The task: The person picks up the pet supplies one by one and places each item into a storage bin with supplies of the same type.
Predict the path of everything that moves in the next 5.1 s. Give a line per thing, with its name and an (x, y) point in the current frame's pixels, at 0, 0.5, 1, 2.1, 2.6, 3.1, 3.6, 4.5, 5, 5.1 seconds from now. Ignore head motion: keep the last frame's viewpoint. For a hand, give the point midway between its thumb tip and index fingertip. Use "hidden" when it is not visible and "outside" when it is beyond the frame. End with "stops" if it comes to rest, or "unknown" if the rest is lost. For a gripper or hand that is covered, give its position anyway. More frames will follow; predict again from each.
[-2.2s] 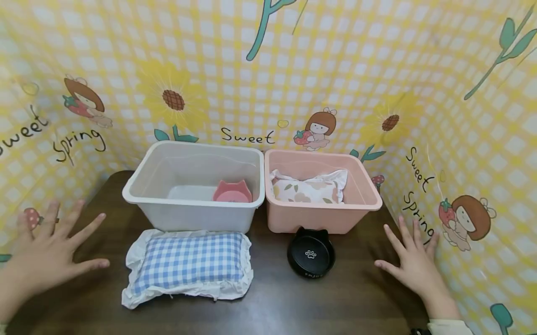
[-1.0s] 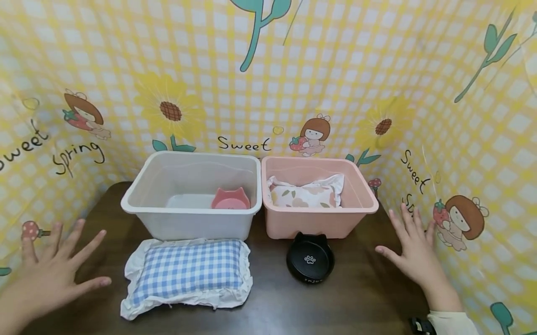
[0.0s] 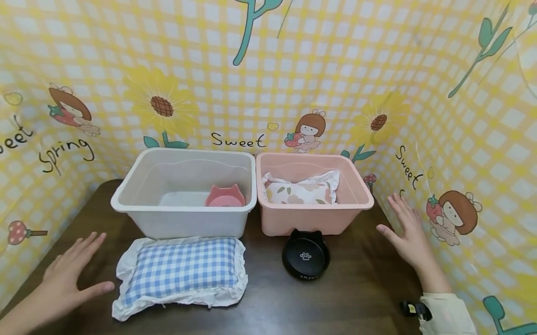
blue gingham pillow with white frill: (182, 271) (182, 271) (182, 271) (186, 269) (187, 268) (189, 267) (196, 264) (222, 236) (237, 201) (242, 193)
left hand: (105, 257) (116, 263) (131, 276) (136, 281) (138, 280) (135, 278) (136, 269) (154, 228) (172, 191) (177, 184)
right hand: (372, 211) (370, 204) (362, 202) (355, 202) stops

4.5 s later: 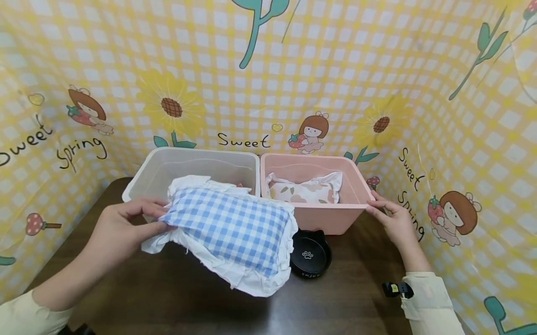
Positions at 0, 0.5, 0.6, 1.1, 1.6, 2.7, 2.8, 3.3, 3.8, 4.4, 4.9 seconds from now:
blue gingham pillow with white frill: (227, 231) (242, 198) (246, 190) (267, 166) (287, 157) (311, 159) (312, 159) (318, 169) (312, 178) (307, 182) (304, 186)
left hand: (163, 220) (180, 186) (184, 179) (212, 155) (237, 145) (279, 146) (280, 146) (293, 160) (292, 172) (283, 183) (275, 184)

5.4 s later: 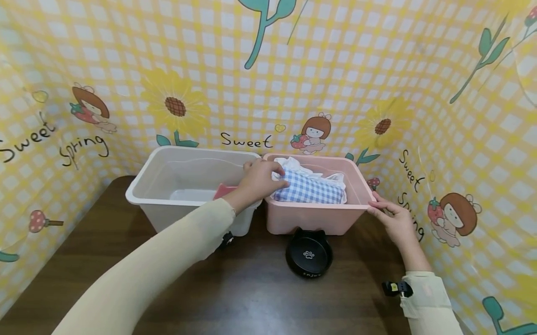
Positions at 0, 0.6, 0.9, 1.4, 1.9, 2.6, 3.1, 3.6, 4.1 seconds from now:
black cat-ear pet bowl with paw print: (309, 254) (309, 254) (309, 254) (309, 254) (309, 254) (309, 255) (310, 257) (307, 262) (302, 268)
left hand: (278, 180) (289, 203) (290, 228) (281, 239) (282, 234) (288, 239) stops

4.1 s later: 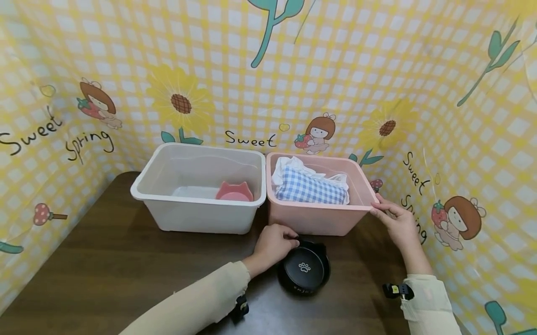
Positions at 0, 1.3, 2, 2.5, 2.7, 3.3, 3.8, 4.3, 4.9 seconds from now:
black cat-ear pet bowl with paw print: (304, 267) (299, 253) (284, 229) (268, 212) (262, 204) (242, 186) (225, 172) (204, 169) (188, 171)
left hand: (289, 237) (287, 218) (276, 195) (261, 180) (256, 173) (235, 156) (217, 144) (197, 141) (181, 145)

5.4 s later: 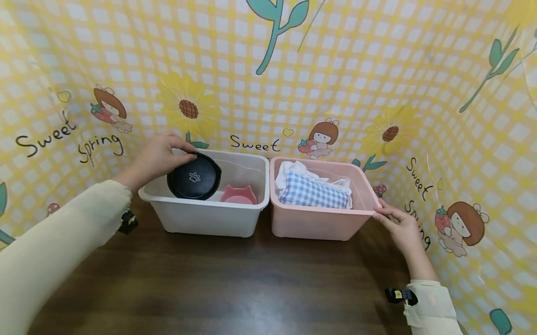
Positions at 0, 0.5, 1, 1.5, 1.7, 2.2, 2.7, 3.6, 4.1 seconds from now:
black cat-ear pet bowl with paw print: (194, 177) (195, 184) (194, 188) (193, 192) (193, 192) (193, 192) (195, 193) stops
left hand: (189, 155) (190, 164) (189, 171) (192, 178) (190, 176) (188, 176) (189, 177) (192, 166) (175, 168)

